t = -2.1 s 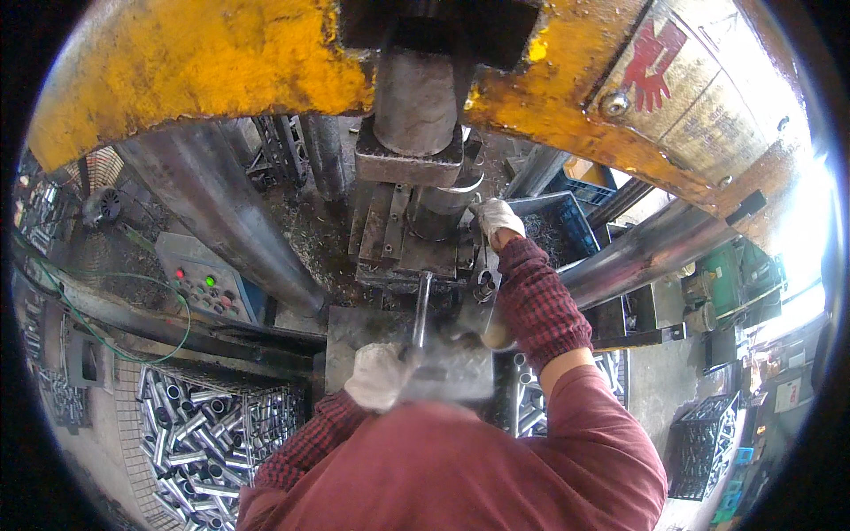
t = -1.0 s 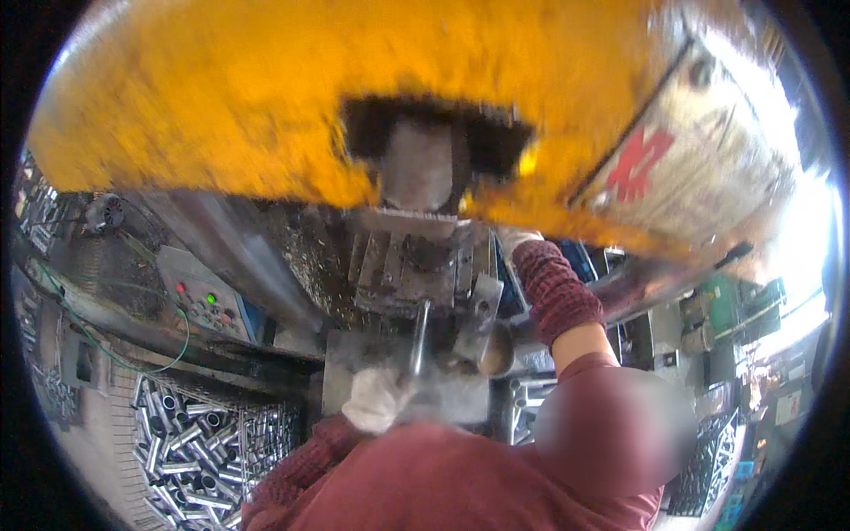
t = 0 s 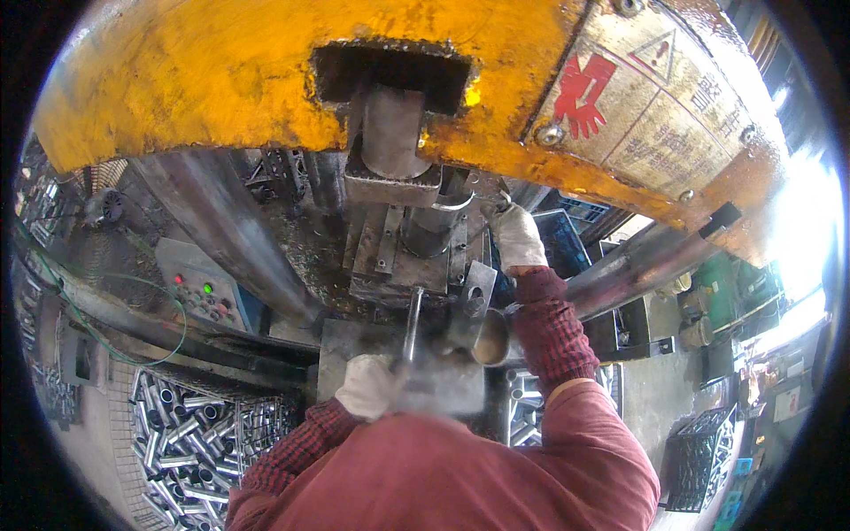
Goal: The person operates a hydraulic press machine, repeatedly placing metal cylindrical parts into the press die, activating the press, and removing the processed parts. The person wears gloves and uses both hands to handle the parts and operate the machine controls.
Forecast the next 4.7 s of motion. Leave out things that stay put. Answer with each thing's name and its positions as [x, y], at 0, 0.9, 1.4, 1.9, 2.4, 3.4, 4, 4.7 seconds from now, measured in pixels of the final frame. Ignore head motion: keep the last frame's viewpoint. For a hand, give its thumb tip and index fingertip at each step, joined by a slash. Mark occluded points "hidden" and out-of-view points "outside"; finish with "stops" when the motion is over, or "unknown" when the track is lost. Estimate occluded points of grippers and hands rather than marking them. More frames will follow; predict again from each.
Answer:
right hand: [483, 213]/[488, 213] [487, 186]/[482, 175] [492, 181]/[478, 195] [481, 190]/[486, 192] [473, 187]/[480, 194] [491, 177]/[492, 169] [491, 198]/[488, 178] [544, 192]/[525, 183]

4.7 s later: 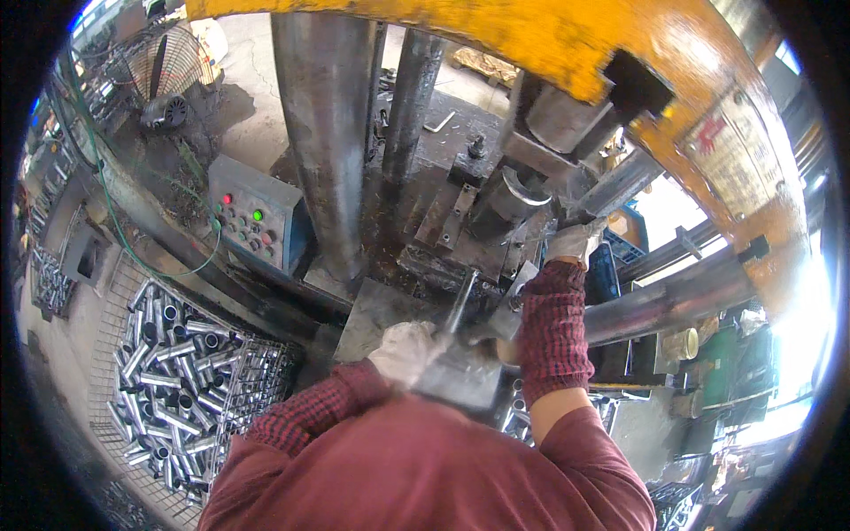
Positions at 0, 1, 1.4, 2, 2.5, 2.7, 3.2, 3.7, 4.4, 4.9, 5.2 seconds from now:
metal die fixture with T-handle: [483, 244] [484, 247] [481, 255] [461, 285] [385, 328] [394, 322] [402, 317] stops
thin metal hook rod: [535, 239] hidden hidden hidden hidden hidden hidden hidden hidden [445, 349] [436, 327]
left hand: [451, 344]/[434, 343] [433, 347]/[429, 319] [416, 358]/[410, 337] [409, 397]/[397, 376] [297, 361]/[310, 368] [318, 356]/[321, 357] [292, 357]/[291, 346] [286, 353]/[282, 338] [90, 101]/[87, 104] [111, 98]/[112, 94] [153, 228]/[150, 226]
right hand: [602, 217]/[587, 205] [555, 177]/[538, 182] [543, 188]/[526, 198] [538, 221]/[520, 229] [446, 306]/[444, 300] [449, 299]/[448, 296] [478, 353]/[485, 344] [440, 343]/[437, 346] [440, 365]/[436, 365] [429, 371]/[429, 370] [432, 336]/[445, 330]

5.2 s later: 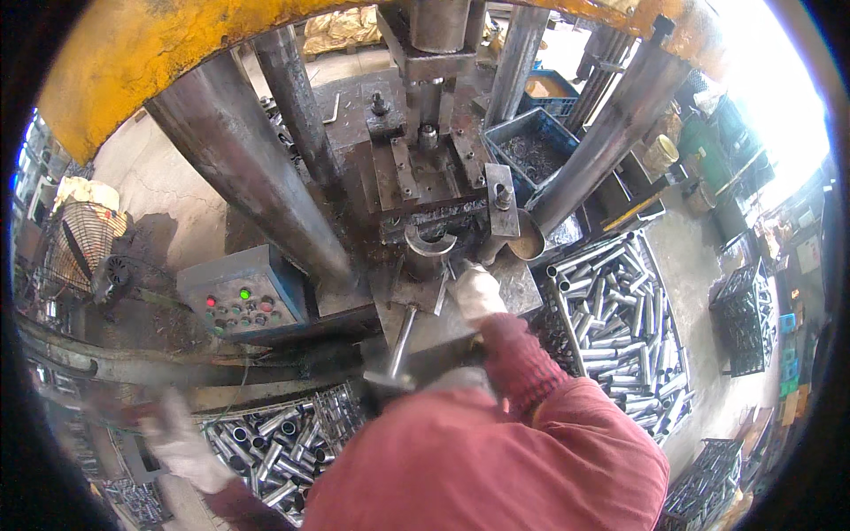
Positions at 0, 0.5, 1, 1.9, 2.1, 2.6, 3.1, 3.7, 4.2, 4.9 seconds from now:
air blow gun with green hose: [126, 412] [487, 264] [527, 188] [492, 170] [487, 165] [506, 174] [516, 166] [512, 158] [518, 171] [491, 205]
left hand: [172, 373]/[169, 373] [473, 349]/[457, 343] [523, 319]/[508, 318] [426, 353]/[413, 359] [416, 354]/[403, 361] [404, 369]/[392, 369] [420, 365]/[414, 363] [431, 355]/[426, 365] [426, 358]/[435, 363] [432, 375]/[434, 371]
right hand: [454, 281]/[461, 269] [457, 292]/[454, 281] [530, 167]/[508, 184] [493, 163]/[483, 173] [479, 158]/[467, 167] [511, 183]/[498, 177] [509, 167]/[506, 168] [522, 172]/[513, 167] [527, 177]/[520, 177] [510, 212]/[507, 209]

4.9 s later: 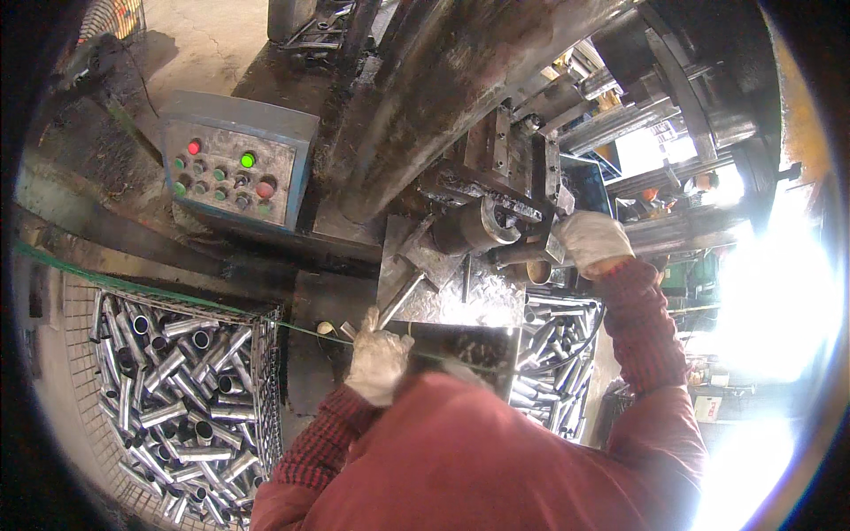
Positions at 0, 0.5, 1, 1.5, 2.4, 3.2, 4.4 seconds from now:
air blow gun with green hose: [558, 224] [551, 226] [547, 213] [559, 226] [397, 311] [473, 285] [509, 318]
left hand: [403, 350]/[404, 346] [408, 343]/[412, 349] [401, 349]/[400, 348] [402, 355]/[402, 356] [324, 398]/[299, 373] [346, 356]/[330, 332] [494, 309]/[498, 287]
right hand: [572, 241]/[568, 237] [562, 249]/[564, 242] [561, 236]/[559, 225] [561, 256]/[560, 249] [399, 324]/[398, 305] [447, 305]/[457, 293] [519, 334]/[511, 332]

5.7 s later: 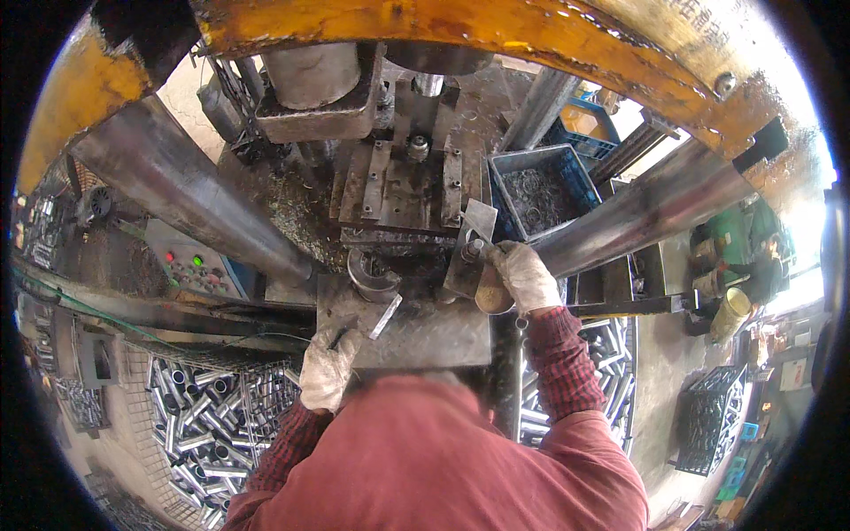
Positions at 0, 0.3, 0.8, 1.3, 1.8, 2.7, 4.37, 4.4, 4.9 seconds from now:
thin metal hook rod: [481, 236] [481, 236] [486, 233] [512, 205] [504, 189] [487, 157] hidden hidden hidden
air blow gun with green hose: [336, 340] [332, 340] [326, 338] [322, 338] [300, 335] [314, 334] [316, 334] [316, 333] [307, 330]
left hand: [353, 335]/[351, 325] [349, 335]/[346, 325] [343, 336]/[337, 324] [339, 334]/[337, 323] [294, 343]/[293, 333] [327, 329]/[327, 323] [329, 324]/[330, 318] [329, 324]/[330, 318] [321, 319]/[319, 313]
right hand: [493, 266]/[489, 256] [488, 257]/[492, 260] [496, 251]/[501, 254] [520, 222]/[520, 221] [480, 170]/[472, 158] [476, 159]/[484, 165] [481, 111]/[479, 96] [485, 108]/[483, 94] [517, 115]/[514, 104]

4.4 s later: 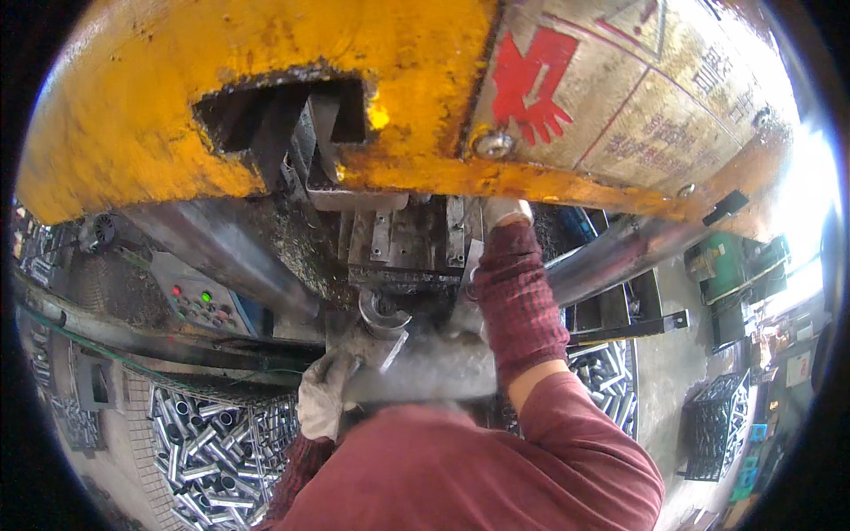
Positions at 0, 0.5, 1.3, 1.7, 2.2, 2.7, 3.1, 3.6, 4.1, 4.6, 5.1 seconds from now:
thin metal hook rod: hidden hidden hidden hidden [475, 201] [495, 185] [481, 192] [473, 205] [481, 197] [484, 196] [477, 166]
air blow gun with green hose: [329, 369] [320, 366] [305, 374] [311, 370] [312, 376] [314, 382] [317, 381] [315, 382] [307, 385] stops
left hand: [342, 361]/[342, 354] [335, 356]/[331, 350] [298, 377]/[296, 372] [311, 374]/[306, 365] [309, 383]/[307, 373] [316, 382]/[315, 371] [320, 376]/[321, 369] [320, 380]/[316, 369] [308, 388]/[307, 379] [307, 393]/[305, 384] [303, 394]/[302, 389]
right hand: [485, 151]/[482, 136] [514, 156]/[511, 144] [485, 169]/[483, 153] [470, 178]/[467, 160] [473, 169]/[476, 150] [515, 155]/[503, 152] [502, 139]/[489, 137] [482, 157]/[480, 149] [484, 169]/[488, 165] [488, 162]/[489, 163] [488, 159]/[480, 145]

